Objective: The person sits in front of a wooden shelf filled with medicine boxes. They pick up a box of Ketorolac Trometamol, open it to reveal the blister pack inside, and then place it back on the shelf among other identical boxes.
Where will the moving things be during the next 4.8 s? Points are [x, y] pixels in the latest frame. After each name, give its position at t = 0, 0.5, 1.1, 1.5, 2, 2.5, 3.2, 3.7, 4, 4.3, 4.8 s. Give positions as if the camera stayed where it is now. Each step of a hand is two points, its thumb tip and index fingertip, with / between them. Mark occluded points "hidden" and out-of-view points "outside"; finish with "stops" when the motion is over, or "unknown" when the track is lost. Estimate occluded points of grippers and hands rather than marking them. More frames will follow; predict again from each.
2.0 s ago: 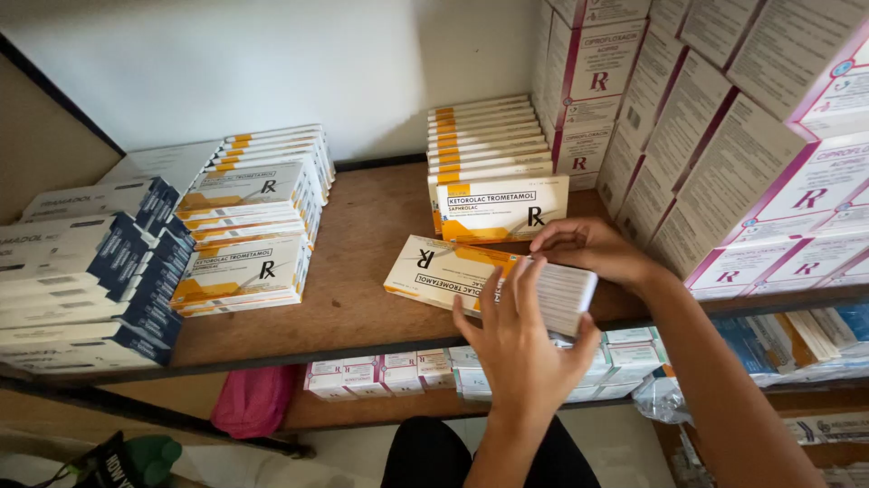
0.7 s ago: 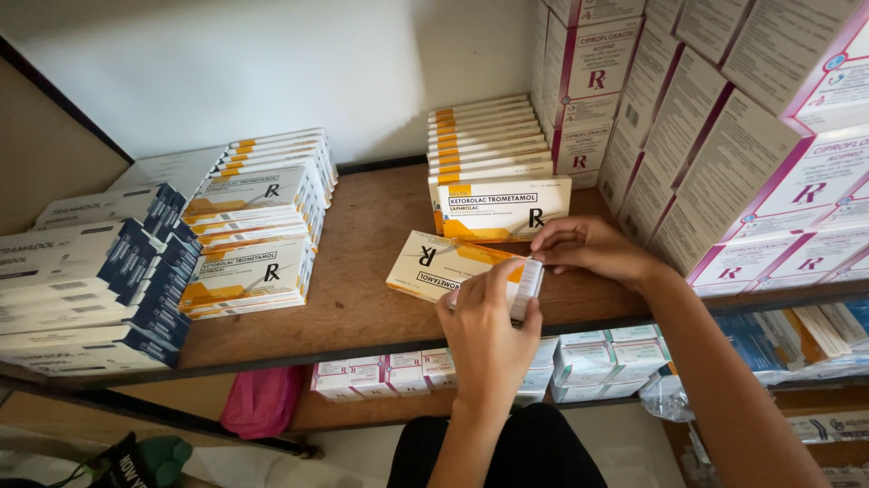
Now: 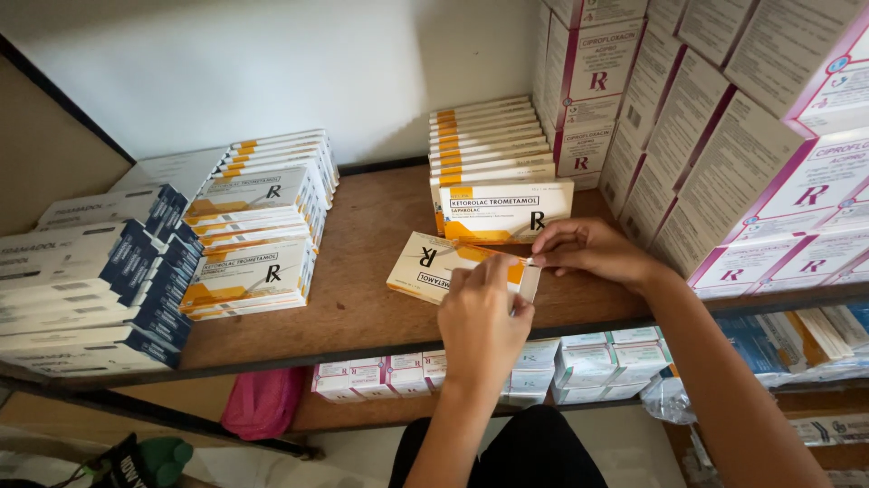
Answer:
left hand: [515, 298]/[510, 263] [517, 300]/[508, 263] [506, 327]/[503, 274] [504, 331]/[505, 279] [522, 323]/[516, 250] [532, 311]/[506, 232] [520, 297]/[505, 240] [517, 295]/[499, 241] stops
right hand: [541, 262]/[536, 257] [541, 265]/[536, 258] [543, 263]/[536, 253] [545, 266]/[529, 252] [542, 268]/[530, 251] [537, 306]/[536, 274] [538, 292]/[548, 283] [537, 291]/[548, 282] [538, 293]/[552, 281] [554, 299]/[550, 285] [551, 301]/[546, 282]

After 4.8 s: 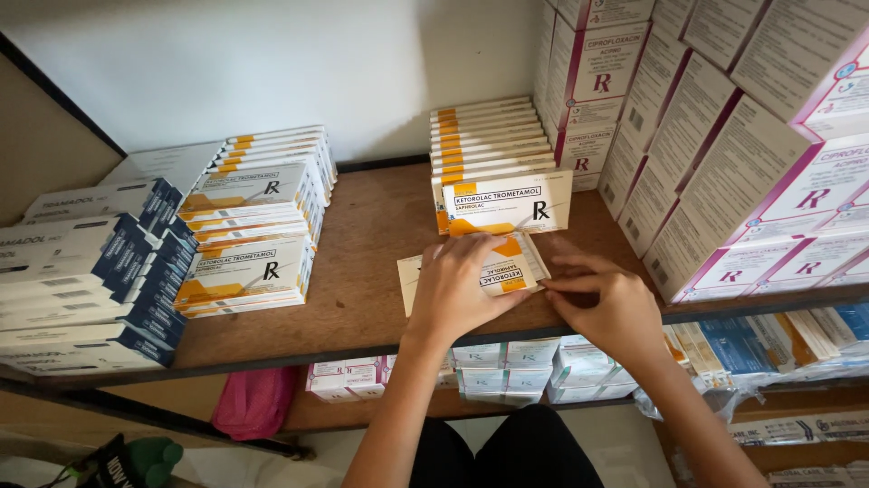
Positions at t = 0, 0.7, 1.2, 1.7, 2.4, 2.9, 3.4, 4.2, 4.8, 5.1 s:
right hand: [555, 297]/[549, 279] [548, 297]/[550, 276] [543, 296]/[552, 277] [544, 302]/[547, 285] [554, 293]/[550, 271] [548, 278]/[547, 259] [549, 280]/[546, 263] [551, 283]/[538, 267] [548, 299]/[535, 274] [539, 298]/[536, 266]

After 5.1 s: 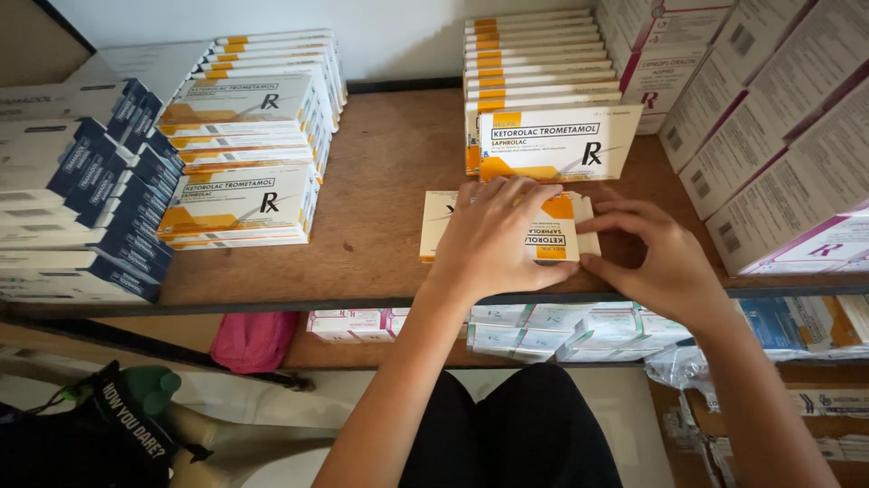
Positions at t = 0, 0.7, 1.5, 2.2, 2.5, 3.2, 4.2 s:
left hand: [567, 271]/[553, 187] [569, 270]/[566, 190] [571, 268]/[559, 181] [571, 266]/[560, 181] [572, 268]/[560, 181] [569, 270]/[570, 198] [570, 270]/[565, 204]
right hand: [586, 263]/[585, 225] [585, 262]/[583, 197] [591, 243]/[592, 216] [585, 238]/[589, 215] [588, 233]/[587, 213] [588, 228]/[588, 212] [588, 222]/[597, 211]

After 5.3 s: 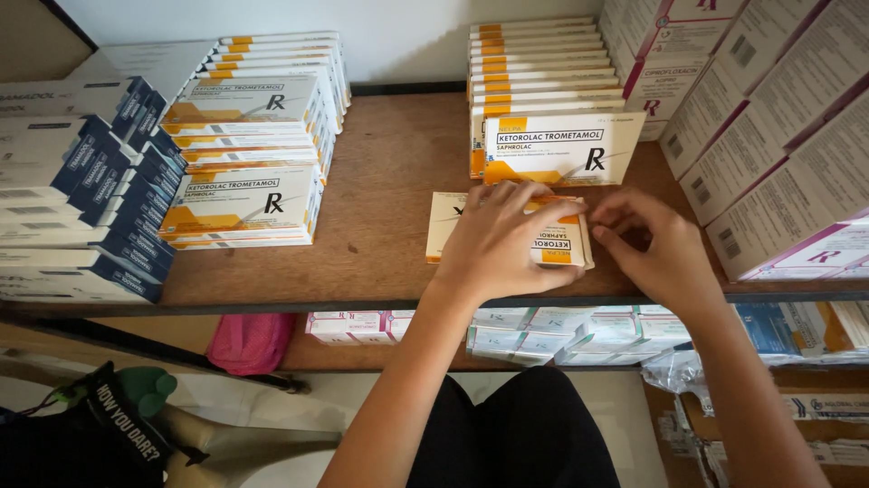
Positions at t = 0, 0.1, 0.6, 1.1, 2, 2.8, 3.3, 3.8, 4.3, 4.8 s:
left hand: [576, 275]/[578, 203] [576, 275]/[579, 189] [575, 275]/[573, 172] [578, 275]/[571, 177] [574, 276]/[575, 204] [576, 276]/[575, 207] [577, 277]/[576, 210] [579, 276]/[585, 192] [573, 279]/[572, 208] [572, 280]/[575, 207]
right hand: [599, 231]/[602, 213] [597, 232]/[593, 214] [591, 239]/[593, 217] [590, 234]/[592, 216] [595, 235]/[599, 220] [595, 255]/[594, 222] [594, 252]/[602, 223] [598, 254]/[607, 230] [597, 258]/[604, 238] [597, 260]/[608, 238]

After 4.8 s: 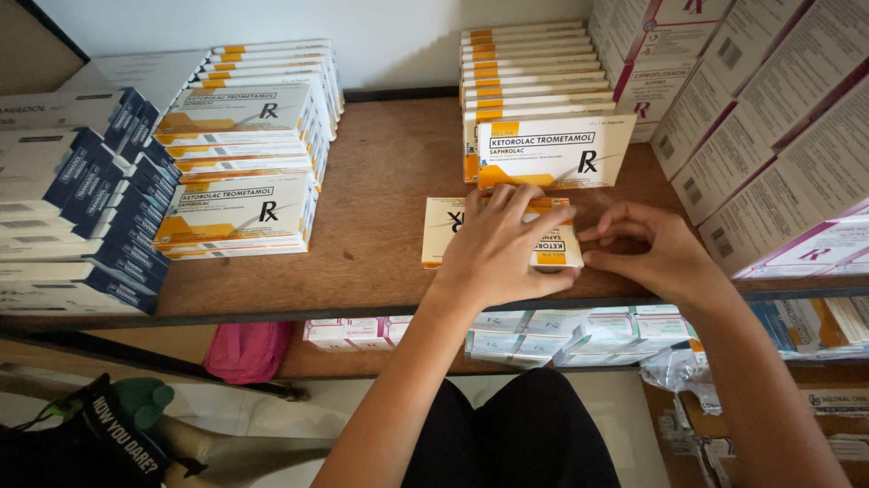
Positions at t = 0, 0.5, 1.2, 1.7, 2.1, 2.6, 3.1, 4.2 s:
white and orange Ketorolac Trometamol box: [500, 233] [498, 236] [495, 235] [497, 234] [495, 235] [495, 236] [495, 236] [499, 253]
left hand: [566, 281]/[567, 209] [566, 278]/[572, 198] [557, 272]/[551, 187] [566, 277]/[553, 185] [557, 277]/[548, 193] [555, 273]/[548, 192] [545, 270]/[567, 209] [563, 265]/[560, 209]
right hand: [591, 261]/[601, 238] [574, 268]/[592, 240] [564, 260]/[572, 240] [565, 240]/[580, 225] [571, 228]/[583, 231] [576, 221]/[591, 239] [565, 238]/[573, 236] [596, 257]/[609, 229]

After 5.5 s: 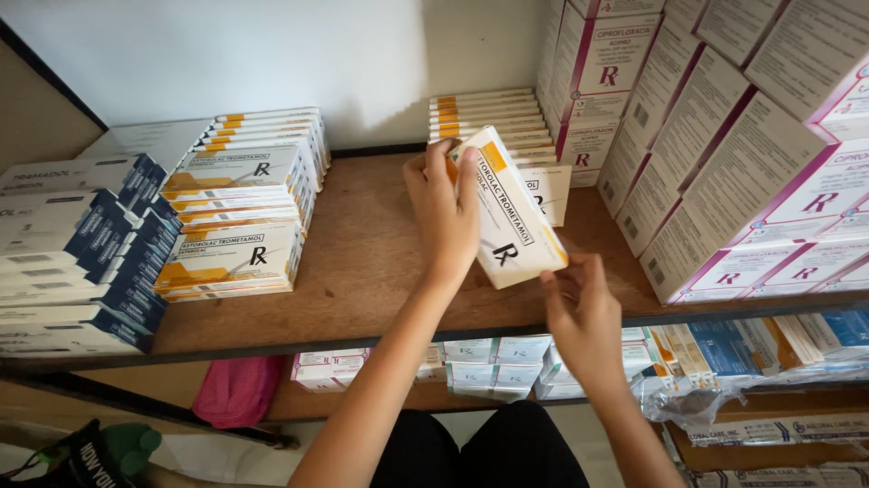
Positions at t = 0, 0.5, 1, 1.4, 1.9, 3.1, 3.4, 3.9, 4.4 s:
left hand: [471, 158]/[453, 144] [449, 204]/[444, 193] [442, 209]/[435, 202] [435, 212]/[430, 191] [444, 217]/[433, 190] [438, 216]/[430, 193] [437, 216]/[428, 193] [438, 216]/[430, 193] [433, 215]/[417, 182]
right hand: [545, 275]/[562, 264] [585, 222]/[590, 212] [574, 207]/[581, 186] [564, 207]/[573, 180] [563, 208]/[565, 191] [564, 217]/[571, 198] [564, 216]/[568, 206] [564, 216]/[567, 209] [575, 223]/[574, 209]

